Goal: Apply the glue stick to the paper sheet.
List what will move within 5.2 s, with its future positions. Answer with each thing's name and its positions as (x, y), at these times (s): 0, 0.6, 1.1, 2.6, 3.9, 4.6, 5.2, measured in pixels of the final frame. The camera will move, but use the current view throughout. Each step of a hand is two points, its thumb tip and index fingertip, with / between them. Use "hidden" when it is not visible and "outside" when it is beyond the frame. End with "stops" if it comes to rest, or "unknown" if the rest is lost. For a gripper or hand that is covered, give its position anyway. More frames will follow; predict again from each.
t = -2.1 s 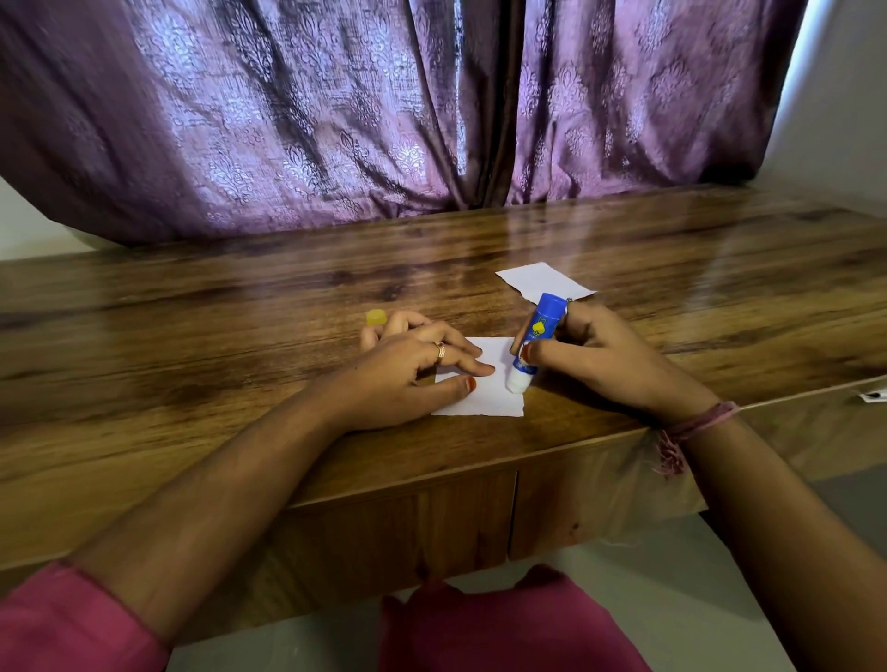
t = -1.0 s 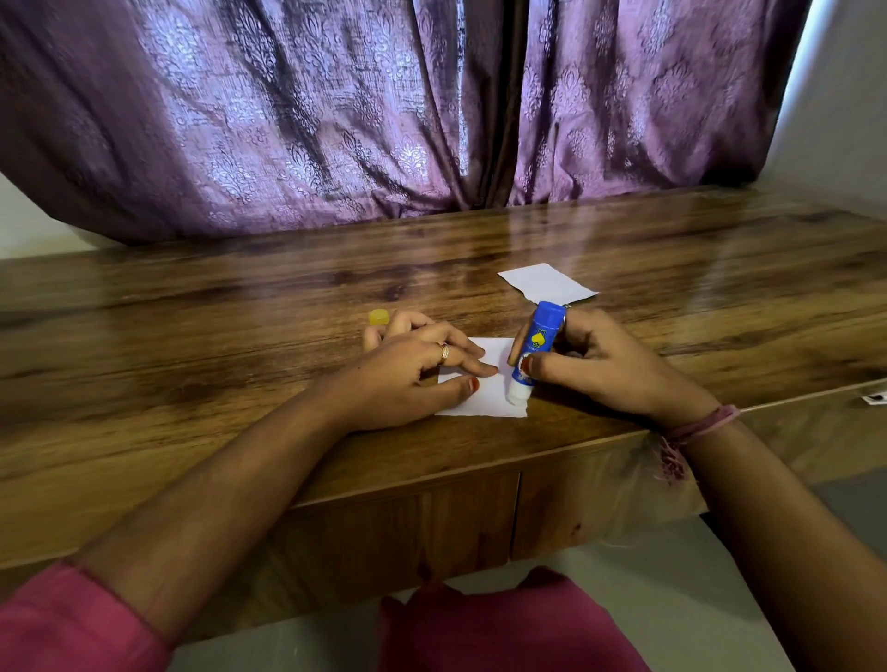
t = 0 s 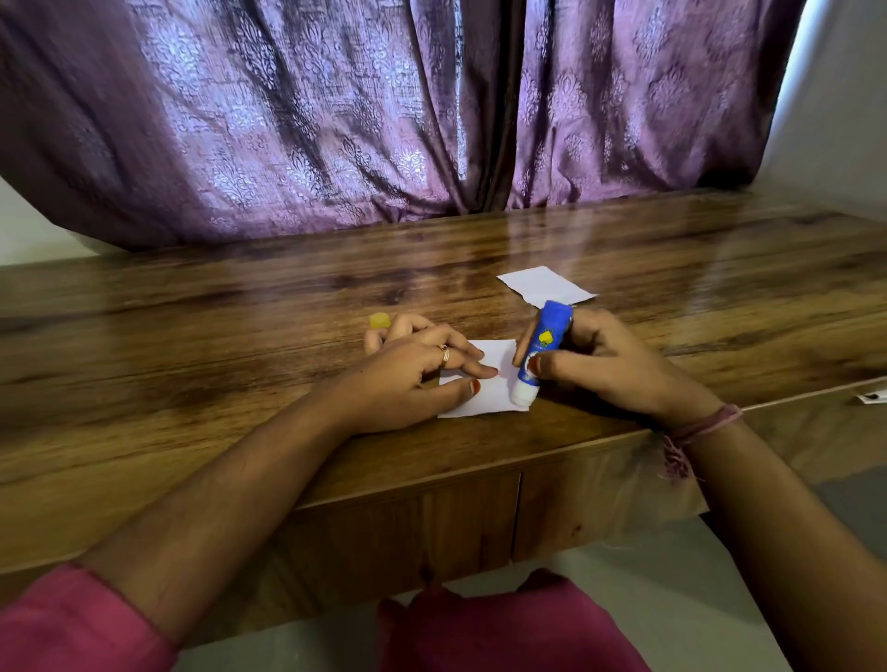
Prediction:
blue glue stick: (541, 352) (585, 311) (574, 326) (562, 337) (549, 355) (546, 358) (544, 366)
left hand: (479, 382)/(502, 377) (469, 358)/(494, 351) (471, 369)/(506, 381) (479, 382)/(501, 379) (479, 380)/(503, 378) (480, 379)/(501, 380) (478, 380)/(496, 379)
right hand: (525, 362)/(511, 367) (570, 311)/(575, 331) (557, 330)/(569, 343) (544, 343)/(550, 347) (532, 360)/(539, 364) (530, 363)/(530, 367) (529, 374)/(522, 376)

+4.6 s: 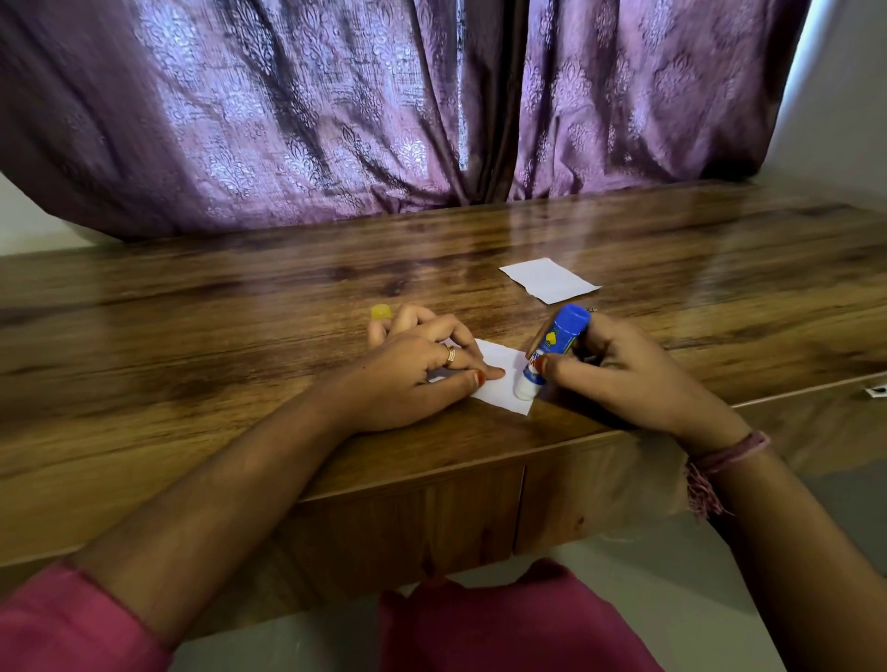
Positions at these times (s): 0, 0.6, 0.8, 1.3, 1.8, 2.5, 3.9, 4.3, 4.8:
blue glue stick: (552, 351) (549, 359) (549, 357) (548, 359) (548, 358) (552, 348) (591, 301) (564, 310) (564, 313)
left hand: (484, 372)/(504, 373) (481, 373)/(499, 373) (482, 372)/(498, 372) (483, 375)/(501, 372) (482, 375)/(503, 373) (483, 374)/(502, 374) (486, 378)/(509, 376) (485, 365)/(507, 358) (459, 339)/(485, 348)
right hand: (535, 356)/(534, 360) (534, 367)/(527, 369) (532, 363)/(526, 366) (533, 366)/(530, 366) (530, 365)/(531, 366) (535, 350)/(545, 358) (571, 298)/(578, 320) (561, 313)/(564, 304) (561, 313)/(567, 304)

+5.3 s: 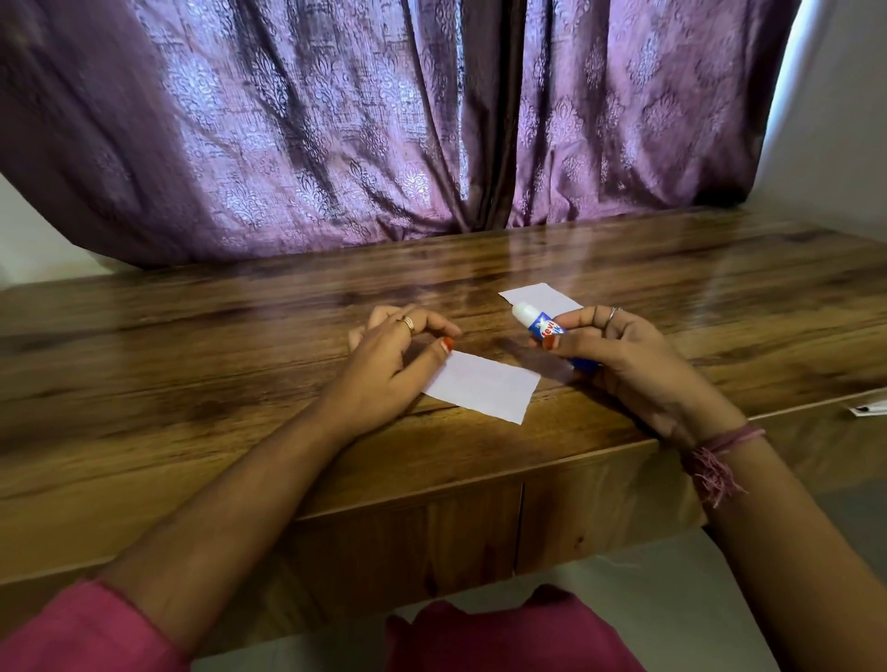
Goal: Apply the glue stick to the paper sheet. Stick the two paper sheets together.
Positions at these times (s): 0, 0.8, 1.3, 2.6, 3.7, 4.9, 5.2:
blue glue stick: (554, 337) (449, 265) (417, 295) (414, 308) stops
white paper sheet: (542, 301) (542, 301) (542, 301) (542, 301) (542, 301) (566, 342) (574, 342)
left hand: (447, 339)/(462, 334) (352, 305)/(351, 291) (355, 307)/(357, 293) (361, 311)/(368, 301) (363, 312)/(371, 302) (394, 332)/(429, 354) (406, 347)/(444, 367)
right hand: (552, 348)/(552, 324) (450, 275)/(442, 254) (413, 313)/(411, 287) (569, 267)/(573, 261) (537, 332)/(529, 319) (549, 330)/(575, 306) (550, 336)/(563, 312)

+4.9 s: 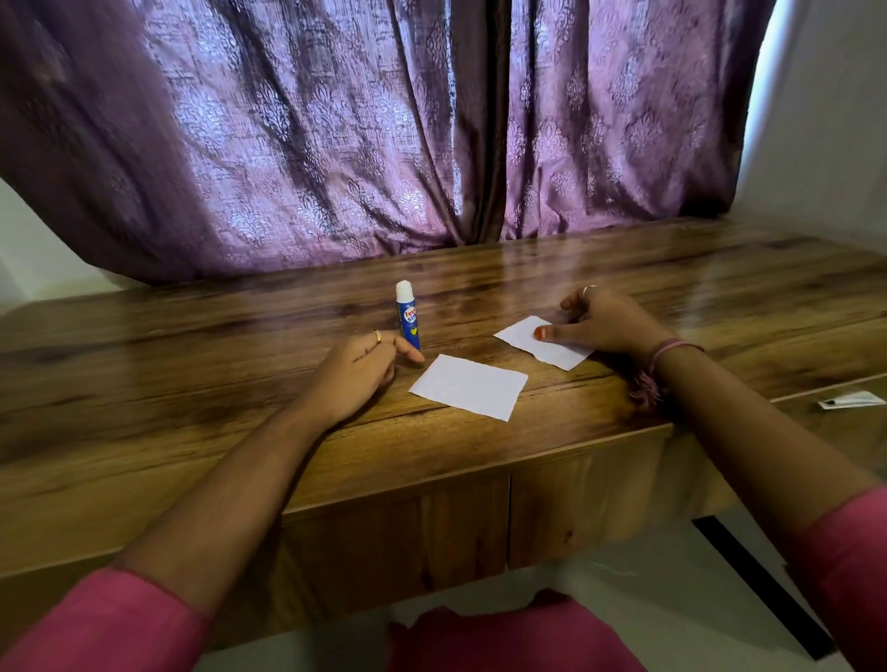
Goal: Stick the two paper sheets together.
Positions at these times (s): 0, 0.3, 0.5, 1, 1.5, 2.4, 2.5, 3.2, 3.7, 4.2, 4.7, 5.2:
white paper sheet: (546, 342) (555, 342) (556, 343) (556, 344) (558, 344) (537, 310) (518, 316) (492, 346) (493, 346) (485, 362) (481, 365) (484, 370)
left hand: (388, 337)/(421, 357) (399, 351)/(436, 369) (405, 357)/(442, 374) (419, 370)/(453, 381) (404, 349)/(442, 365) (409, 354)/(450, 368) (405, 347)/(445, 361) (411, 351)/(447, 371) (411, 342)/(434, 348) (427, 365)/(423, 355) (424, 369)/(431, 356) (427, 373)/(432, 359)
right hand: (535, 334)/(561, 311) (537, 340)/(550, 317) (540, 341)/(545, 329) (537, 349)/(543, 329) (540, 346)/(541, 329) (533, 305)/(522, 299) (511, 309)/(499, 302) (483, 335)/(466, 331) (486, 331)/(467, 325) (473, 350)/(462, 343) (469, 354)/(459, 347) (471, 357)/(460, 350)

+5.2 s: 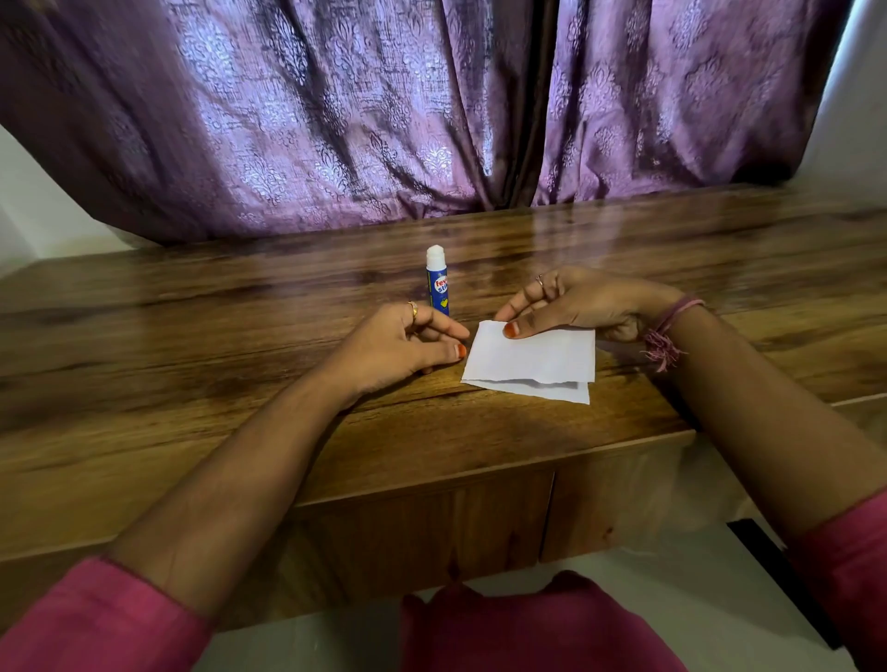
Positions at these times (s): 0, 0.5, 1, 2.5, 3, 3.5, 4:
left hand: (461, 352)/(466, 336) (462, 355)/(467, 338) (462, 355)/(468, 339) (465, 361)/(469, 342) (475, 365)/(472, 344) (470, 376)/(469, 347) (473, 377)/(472, 350)

